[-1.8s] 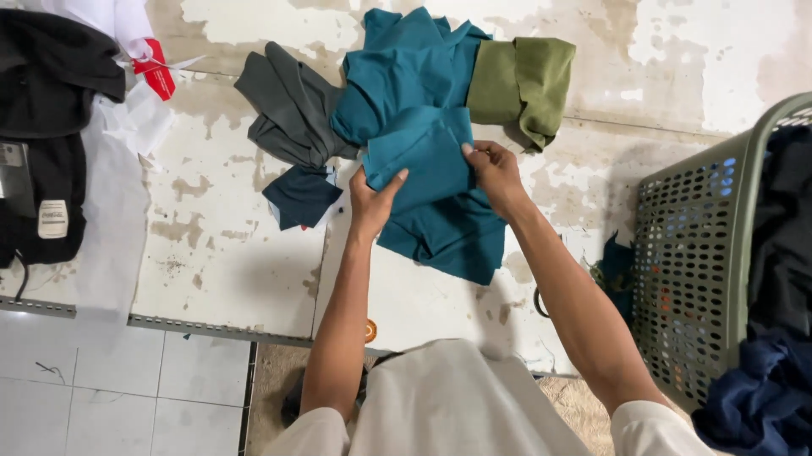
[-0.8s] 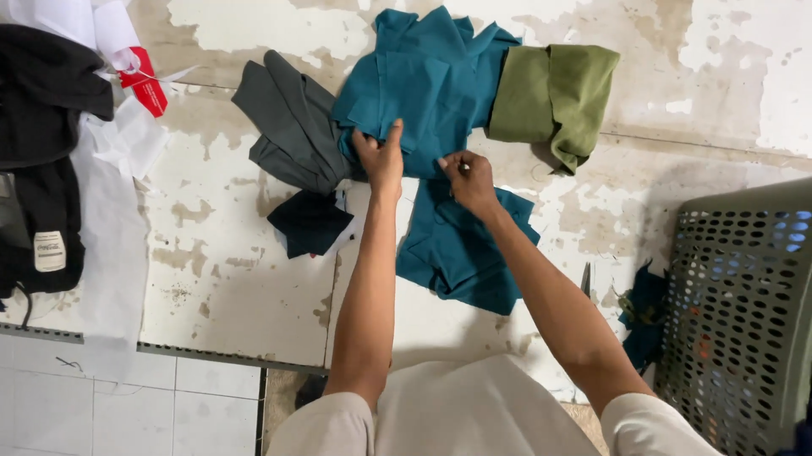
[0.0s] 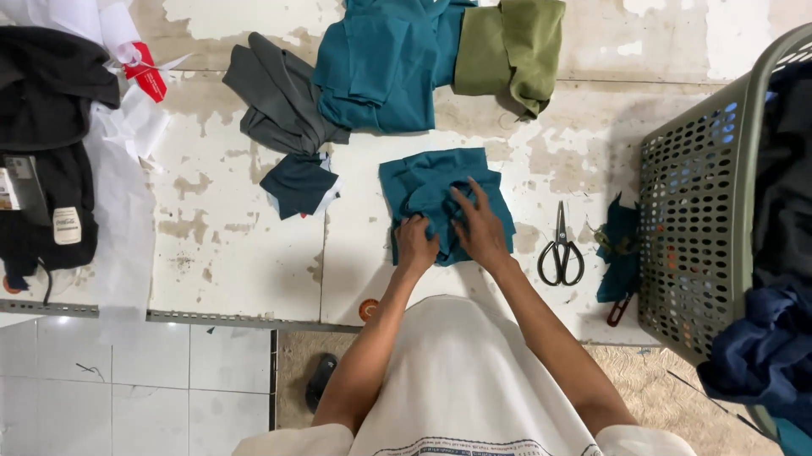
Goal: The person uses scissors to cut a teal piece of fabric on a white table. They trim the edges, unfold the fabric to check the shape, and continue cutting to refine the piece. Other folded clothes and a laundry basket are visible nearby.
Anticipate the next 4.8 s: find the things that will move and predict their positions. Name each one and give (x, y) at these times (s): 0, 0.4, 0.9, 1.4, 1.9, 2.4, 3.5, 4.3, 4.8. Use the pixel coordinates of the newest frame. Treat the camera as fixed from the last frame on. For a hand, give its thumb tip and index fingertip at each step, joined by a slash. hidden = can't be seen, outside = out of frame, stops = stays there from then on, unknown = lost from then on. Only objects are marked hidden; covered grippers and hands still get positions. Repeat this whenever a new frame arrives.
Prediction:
irregular teal fabric offcut: (444, 203) (430, 203) (427, 205) (430, 217) (415, 219) (419, 213) (401, 210) (426, 222) (420, 207)
left hand: (436, 232)/(432, 236) (420, 231)/(429, 232) (395, 215)/(390, 225) (401, 225)/(396, 241) (402, 228)/(354, 222) (401, 244)/(388, 236) (385, 182)/(373, 176) (407, 152)/(393, 153) (396, 141)/(382, 140)
right hand: (457, 221)/(451, 189) (443, 222)/(430, 215) (497, 260)/(494, 254) (440, 210)/(458, 213) (438, 243)/(441, 236) (416, 232)/(436, 212) (474, 282)/(480, 273) (438, 212)/(468, 186) (470, 235)/(468, 232)

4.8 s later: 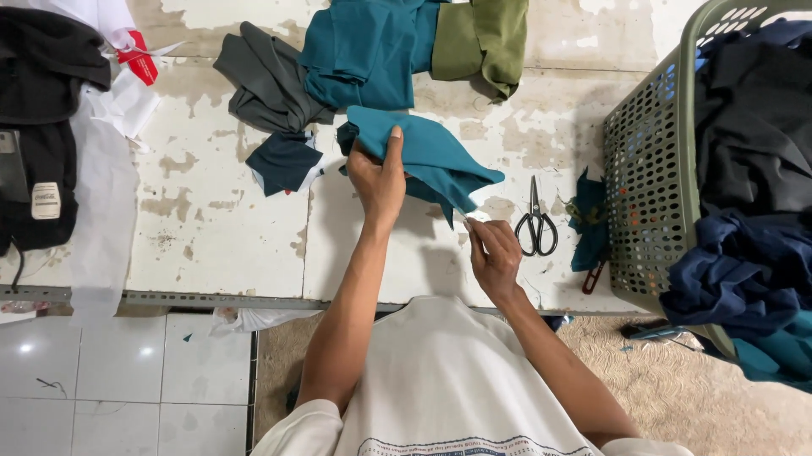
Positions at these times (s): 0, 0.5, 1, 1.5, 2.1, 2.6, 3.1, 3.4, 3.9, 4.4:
irregular teal fabric offcut: (424, 157) (441, 155) (433, 175) (430, 176) (418, 223) stops
black-handled scissors: (535, 220) (535, 220) (535, 220) (535, 220) (535, 220) (535, 220) (535, 220) (535, 220) (537, 212) (552, 169)
left hand: (396, 129)/(382, 130) (410, 123)/(403, 128) (367, 144)/(374, 176) (434, 167)/(426, 198) (425, 143)/(410, 191) (423, 193)/(435, 199) (442, 190)/(447, 188) (444, 192)/(446, 188) stops
right hand: (469, 224)/(467, 221) (479, 202)/(466, 205) (507, 152)/(502, 155) (490, 117)/(482, 135) (446, 190)/(472, 122) (445, 207)/(442, 157) (470, 155)/(469, 157) (508, 170)/(516, 176) (527, 242)/(542, 235) (504, 196)/(521, 203)

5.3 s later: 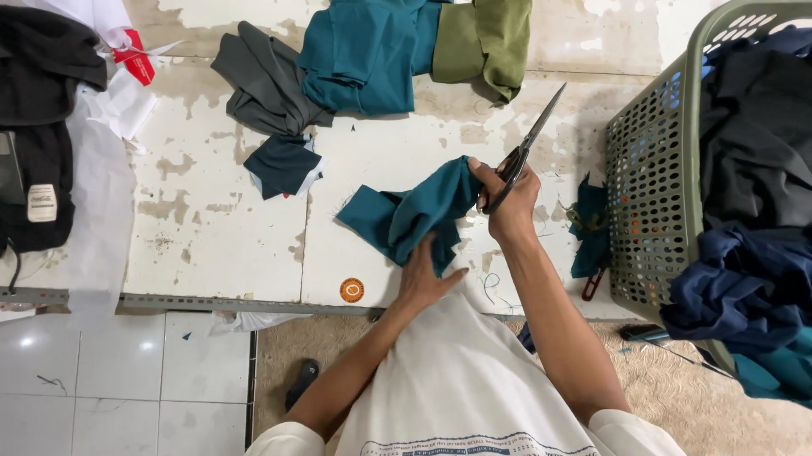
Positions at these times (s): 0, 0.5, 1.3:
irregular teal fabric offcut: (416, 215) (413, 181) (423, 163)
black-handled scissors: (515, 160) (557, 186) (667, 202)
left hand: (464, 272)/(434, 235) (434, 212)/(407, 187) (391, 165)/(390, 163)
right hand: (472, 160)/(495, 171) (497, 173)/(509, 192) (522, 154)/(543, 183)

